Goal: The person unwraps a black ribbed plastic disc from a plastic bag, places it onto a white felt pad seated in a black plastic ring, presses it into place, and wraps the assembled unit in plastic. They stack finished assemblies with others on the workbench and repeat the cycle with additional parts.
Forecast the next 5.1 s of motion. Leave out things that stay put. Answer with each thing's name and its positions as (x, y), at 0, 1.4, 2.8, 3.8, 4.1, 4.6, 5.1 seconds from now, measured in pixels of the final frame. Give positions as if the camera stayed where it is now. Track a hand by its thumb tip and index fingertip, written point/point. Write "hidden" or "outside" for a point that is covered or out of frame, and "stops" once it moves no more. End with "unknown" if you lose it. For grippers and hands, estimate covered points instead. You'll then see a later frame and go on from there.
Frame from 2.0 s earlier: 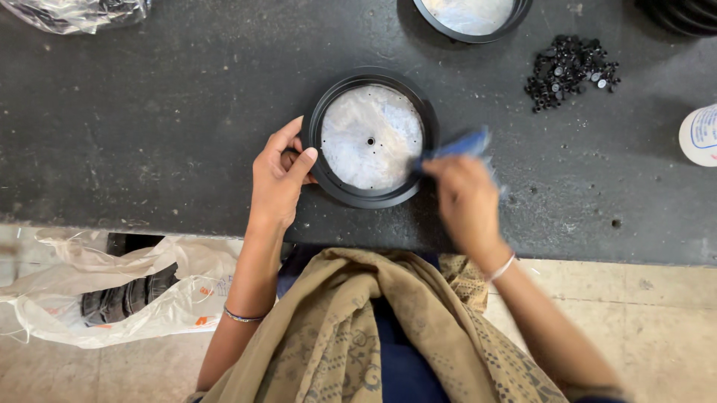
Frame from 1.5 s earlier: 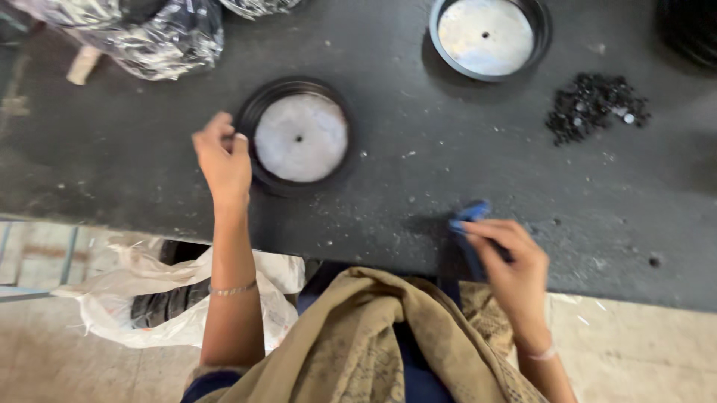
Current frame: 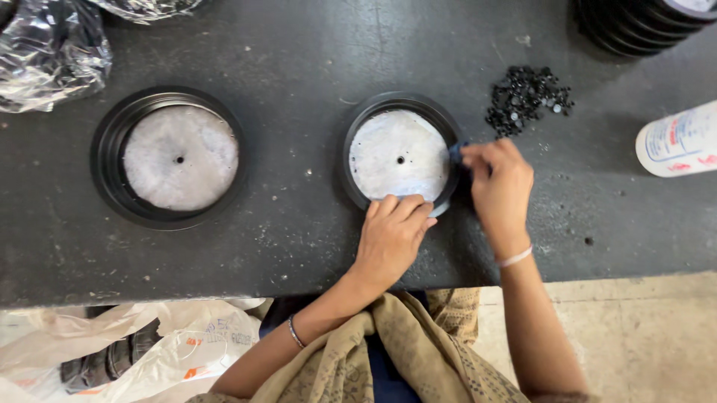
black round housing with silver inner face: (402, 157) (394, 163) (399, 164) (394, 174) (394, 175) (395, 176) (377, 189)
blue denim rag: (456, 157) (360, 135) (419, 97) (408, 107) (394, 108) (421, 115) (447, 253)
left hand: (434, 224)/(432, 207) (419, 232)/(420, 220) (359, 132)/(357, 108) (361, 134)/(362, 110) (360, 134)/(363, 111) (360, 134)/(361, 110) (364, 136)/(372, 115)
right hand: (472, 157)/(465, 150) (357, 159)/(340, 153) (394, 96)/(384, 98) (418, 110)/(405, 111) (412, 105)/(398, 110) (437, 111)/(423, 113) (456, 257)/(448, 253)

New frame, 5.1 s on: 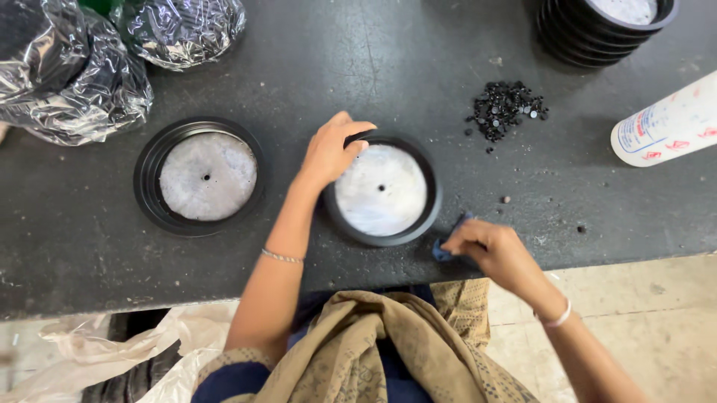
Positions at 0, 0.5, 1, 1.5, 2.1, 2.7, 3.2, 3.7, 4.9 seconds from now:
black round housing with silver inner face: (382, 188) (381, 203) (397, 206) (387, 199) (380, 195) (378, 194) (377, 197) (383, 204) (397, 160)
blue denim rag: (450, 243) (486, 249) (494, 153) (573, 232) (431, 200) (425, 191) (426, 232) (486, 264) (592, 169)
left hand: (367, 145)/(373, 126) (409, 168)/(424, 148) (393, 169)/(401, 149) (378, 186)/(381, 174) (417, 223)/(409, 175) (417, 224)/(408, 175) (412, 223)/(406, 179) (327, 177)/(327, 155) (355, 122)/(363, 122)
right hand: (459, 246)/(451, 243) (485, 224)/(484, 218) (502, 144)/(506, 139) (592, 210)/(598, 207) (446, 206)/(436, 197) (441, 196)/(436, 194) (434, 240)/(430, 239) (488, 250)/(489, 245) (470, 136)/(477, 129)

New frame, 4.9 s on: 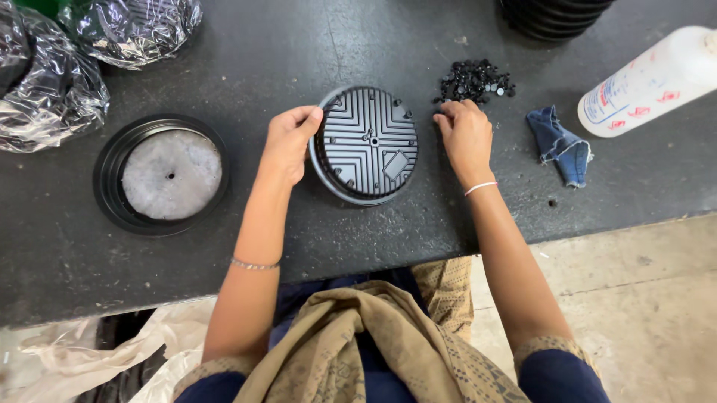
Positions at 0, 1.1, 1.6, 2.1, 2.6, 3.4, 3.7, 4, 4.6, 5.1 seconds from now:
black round housing with silver inner face: (367, 144) (364, 141) (362, 141) (361, 140) (360, 144) (359, 144) (355, 144) (356, 145) (360, 140) outside
left hand: (320, 108)/(329, 109) (340, 107)/(326, 111) (341, 107)/(327, 113) (341, 108)/(327, 113) (342, 111)/(327, 116) (343, 113)/(328, 117) (342, 113)/(326, 117) (342, 115)/(326, 116) (335, 108)/(327, 97) (310, 96)/(295, 74)
right hand: (438, 116)/(444, 109) (369, 134)/(364, 123) (368, 137)/(363, 126) (379, 127)/(375, 69) (381, 140)/(363, 83) (380, 143)/(354, 86) (379, 143)/(350, 88) (380, 143)/(358, 84) (425, 158)/(416, 150) outside

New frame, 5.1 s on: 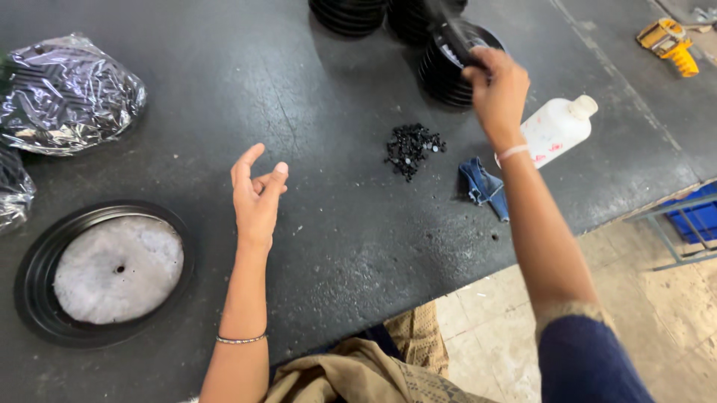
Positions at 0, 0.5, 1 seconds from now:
black round housing with silver inner face: (454, 39) (473, 40) (479, 42)
right hand: (469, 72)/(474, 57) (470, 60)/(467, 54) (425, 110)/(426, 95)

